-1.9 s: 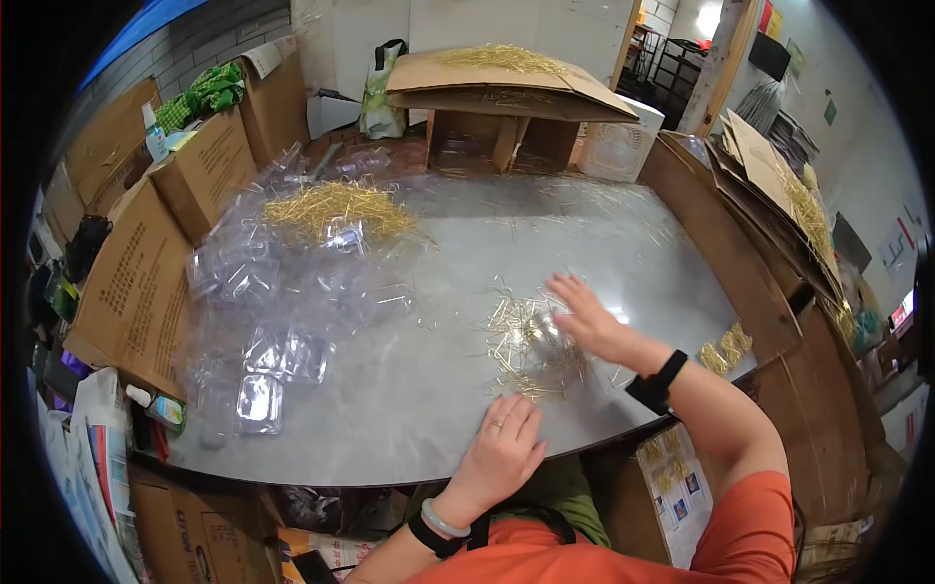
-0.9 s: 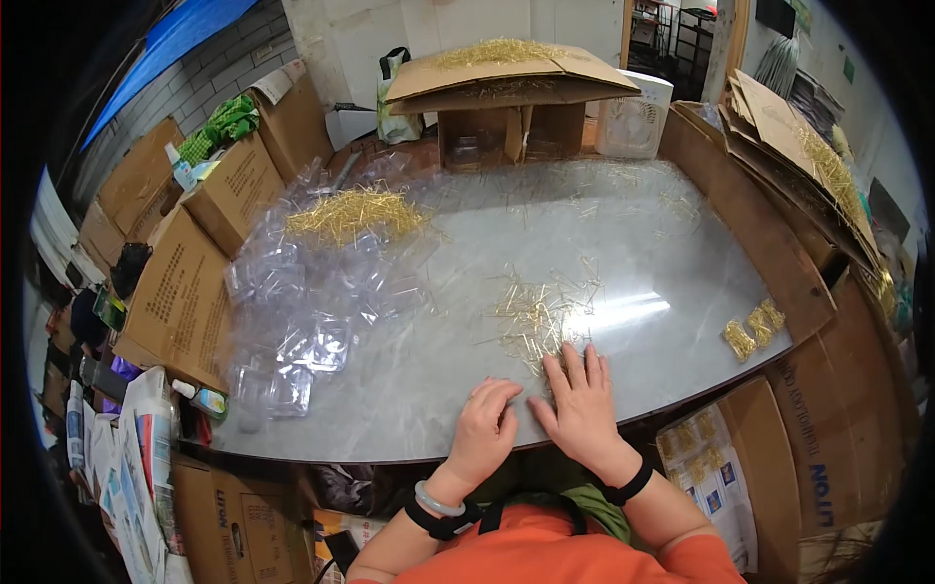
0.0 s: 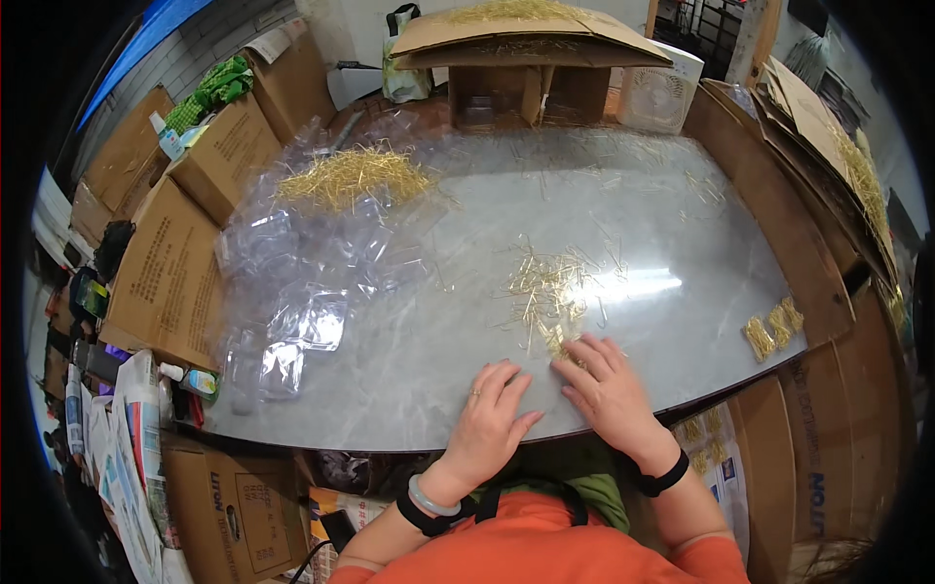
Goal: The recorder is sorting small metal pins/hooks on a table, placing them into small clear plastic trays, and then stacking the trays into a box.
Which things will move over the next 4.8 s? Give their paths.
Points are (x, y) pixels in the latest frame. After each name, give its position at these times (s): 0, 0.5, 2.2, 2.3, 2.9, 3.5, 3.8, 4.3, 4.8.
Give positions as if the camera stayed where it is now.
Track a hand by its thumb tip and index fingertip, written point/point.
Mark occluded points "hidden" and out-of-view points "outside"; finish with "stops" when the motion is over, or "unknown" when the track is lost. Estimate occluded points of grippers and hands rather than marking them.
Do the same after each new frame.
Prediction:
bunch of gold metal hooks: (562, 339) (553, 373) (552, 388) (554, 390) (541, 391) stops
left hand: (535, 416)/(526, 376) (527, 420)/(502, 358) (535, 413)/(539, 378) (534, 414)/(540, 379) (530, 410)/(532, 366) stops
right hand: (582, 382)/(564, 359) (584, 395)/(579, 365) (569, 410)/(569, 354) (564, 404)/(569, 346) (558, 398)/(544, 373) (553, 331)/(533, 315) (567, 292)/(553, 273) (539, 336)/(514, 331) (560, 296)/(533, 274)

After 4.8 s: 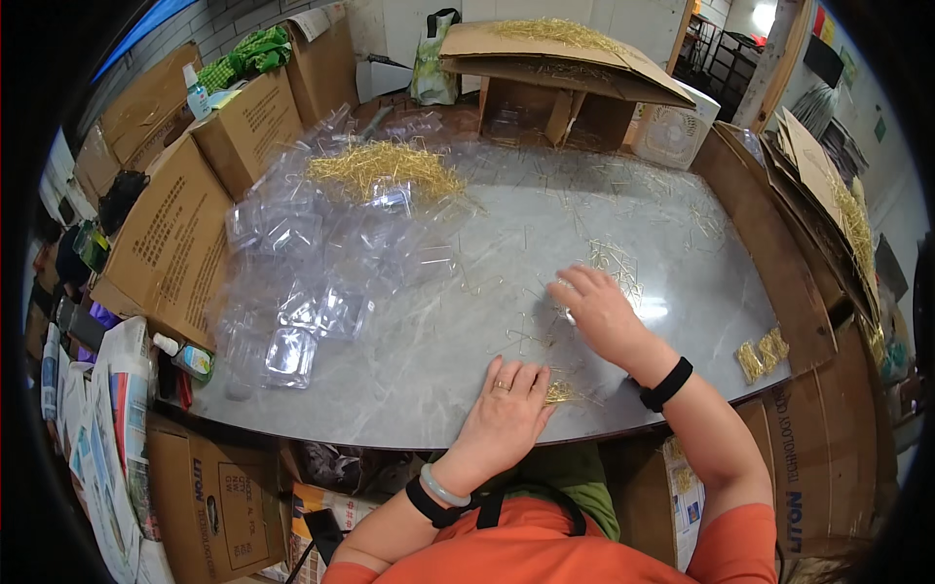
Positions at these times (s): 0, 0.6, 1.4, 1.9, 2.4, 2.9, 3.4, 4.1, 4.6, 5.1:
bunch of gold metal hooks: (555, 391) (550, 393) (555, 378) (559, 383) (536, 394) (527, 387) (529, 395) (564, 393) (561, 390) (539, 397)
left hand: (549, 412)/(547, 373) (549, 411)/(529, 348) (557, 415)/(538, 353) (556, 414)/(550, 355) (531, 428)/(520, 350) (531, 424)/(511, 364) (517, 421)/(532, 360) (558, 421)/(553, 368) (553, 408)/(557, 356) (522, 414)/(541, 354)
right hand: (578, 308)/(555, 285) (562, 343)/(550, 323) (604, 400)/(607, 371) (602, 399)/(599, 362) (552, 420)/(551, 365) (547, 408)/(544, 375) (552, 412)/(544, 380) (582, 402)/(592, 360) (567, 413)/(570, 362) (545, 417)/(553, 374)

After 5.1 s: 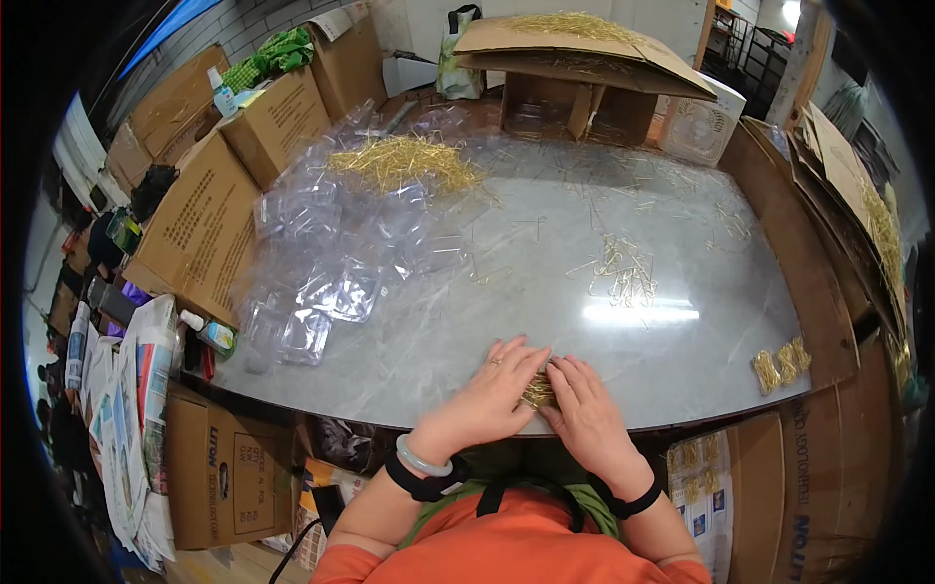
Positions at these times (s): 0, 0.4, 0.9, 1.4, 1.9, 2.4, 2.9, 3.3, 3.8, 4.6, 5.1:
bunch of gold metal hooks: (539, 390) (545, 390) (542, 389) (544, 387) (554, 380) (547, 379) (556, 388) (580, 384) (572, 386) (543, 377) (551, 366)
left hand: (521, 405)/(544, 347) (524, 408)/(533, 350) (533, 409)/(527, 370) (533, 404)/(544, 360) (537, 389)/(549, 361) (521, 399)/(527, 356) (548, 412)/(549, 358) (557, 399)/(570, 370) (552, 398)/(565, 366) (489, 399)/(507, 365) (483, 399)/(487, 388)
right hand: (544, 410)/(554, 367) (548, 413)/(555, 366) (548, 417)/(555, 364) (549, 412)/(556, 363) (549, 426)/(561, 354) (534, 418)/(575, 348) (573, 404)/(572, 355) (584, 404)/(603, 348) (597, 431)/(613, 371) (554, 407)/(559, 361) (564, 388)/(566, 354)

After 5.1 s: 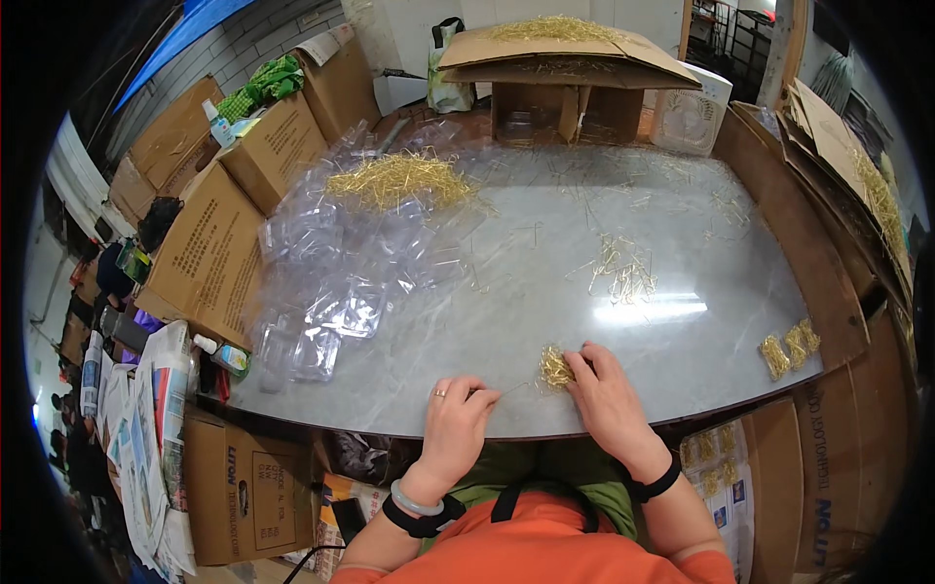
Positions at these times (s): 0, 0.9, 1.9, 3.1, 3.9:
bunch of gold metal hooks: (557, 368) hidden (565, 360) (577, 361) (577, 361)
small clear plastic tray: hidden hidden (405, 252) (489, 419) (516, 431)
left hand: (492, 405)/(495, 393) (550, 397)/(550, 355) (420, 280)/(418, 252) (463, 417)/(476, 393) (439, 426)/(435, 392)
right hand: (571, 389)/(571, 355) (566, 410)/(561, 368) (584, 380)/(582, 352) (512, 441)/(501, 429) (533, 451)/(523, 445)

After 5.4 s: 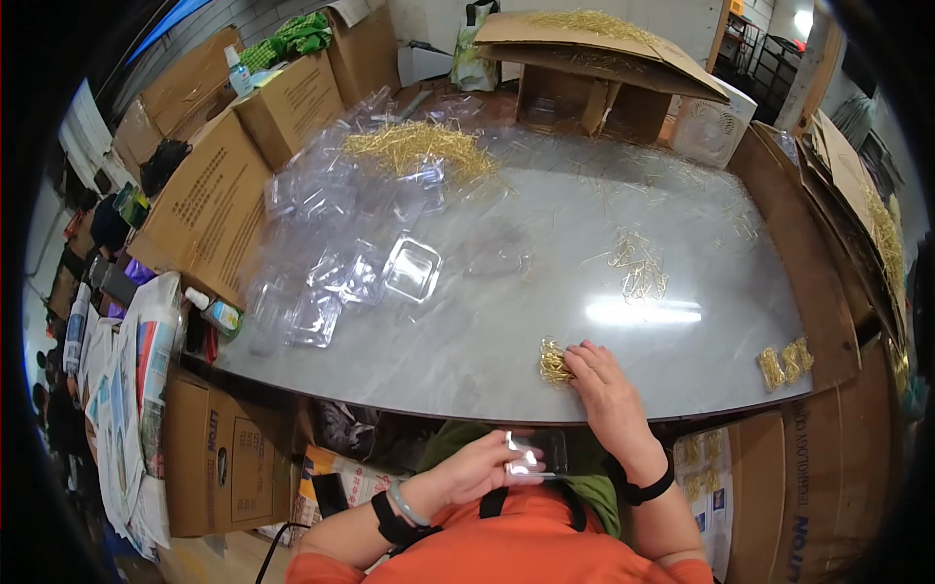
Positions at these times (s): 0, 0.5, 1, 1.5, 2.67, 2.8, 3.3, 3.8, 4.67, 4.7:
bunch of gold metal hooks: (558, 361) (512, 452) (541, 374) (540, 394) (568, 389) (557, 385) (569, 391) (544, 382) (560, 380) (562, 378)
small clear plastic tray: (535, 456) (518, 460) (540, 374) (540, 394) (569, 392) (558, 389) (572, 395) (545, 384) (559, 384) (561, 382)
left hand: (519, 448)/(530, 437) (514, 474)/(531, 434) (534, 401)/(525, 346) (541, 419)/(531, 355) (543, 404)/(544, 353) (543, 403)/(542, 351) (544, 408)/(554, 358) (529, 405)/(518, 355) (552, 403)/(542, 350) (551, 401)/(543, 350)
right hand: (575, 383)/(569, 356) (543, 473)/(528, 445) (560, 392)/(554, 370) (568, 404)/(555, 385) (593, 383)/(594, 373) (577, 379)/(576, 372) (602, 378)/(603, 353) (576, 407)/(589, 392) (576, 405)/(583, 406) (576, 406)/(583, 406)

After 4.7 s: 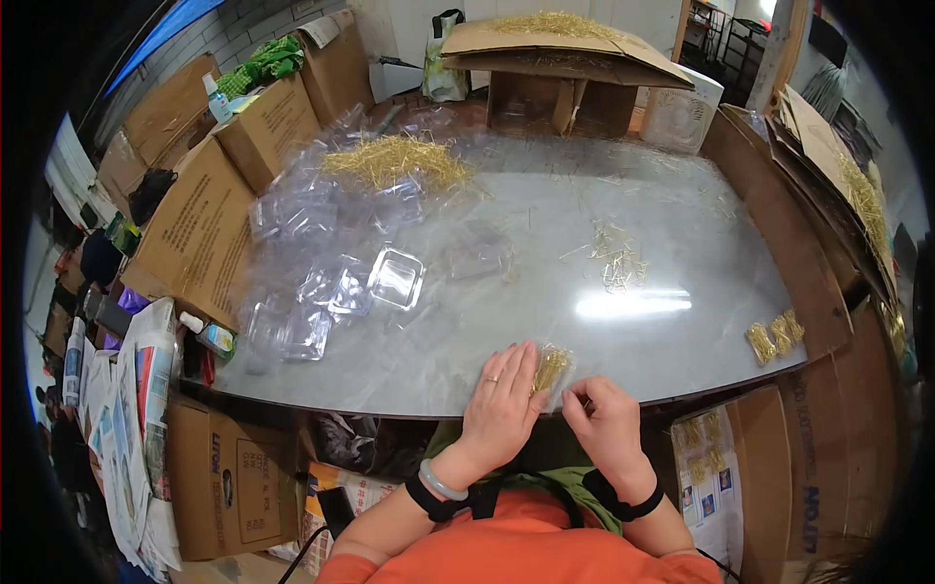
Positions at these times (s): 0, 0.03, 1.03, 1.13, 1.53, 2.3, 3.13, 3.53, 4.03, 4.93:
bunch of gold metal hooks: (548, 371) (550, 369) (539, 380) (539, 381) (535, 384) (539, 388) (528, 383) (524, 384) (527, 385) (515, 396)
small clear plastic tray: (548, 375) (550, 373) (540, 380) (539, 381) (539, 386) (541, 390) (530, 388) (525, 387) (528, 388) (516, 399)
left hand: (543, 395)/(528, 344) (542, 393)/(529, 343) (543, 411)/(530, 357) (542, 410)/(530, 356) (540, 415)/(527, 355) (539, 417)/(529, 360) (532, 417)/(506, 341) (533, 418)/(506, 341) (535, 415)/(509, 343) (507, 419)/(484, 323)
right hand: (567, 395)/(574, 394) (567, 396)/(573, 395) (562, 382)/(568, 346) (560, 391)/(557, 362) (568, 365)/(564, 338) (565, 402)/(573, 391) (523, 405)/(548, 362) (530, 398)/(546, 362) (557, 396)/(565, 361) (511, 424)/(521, 378)

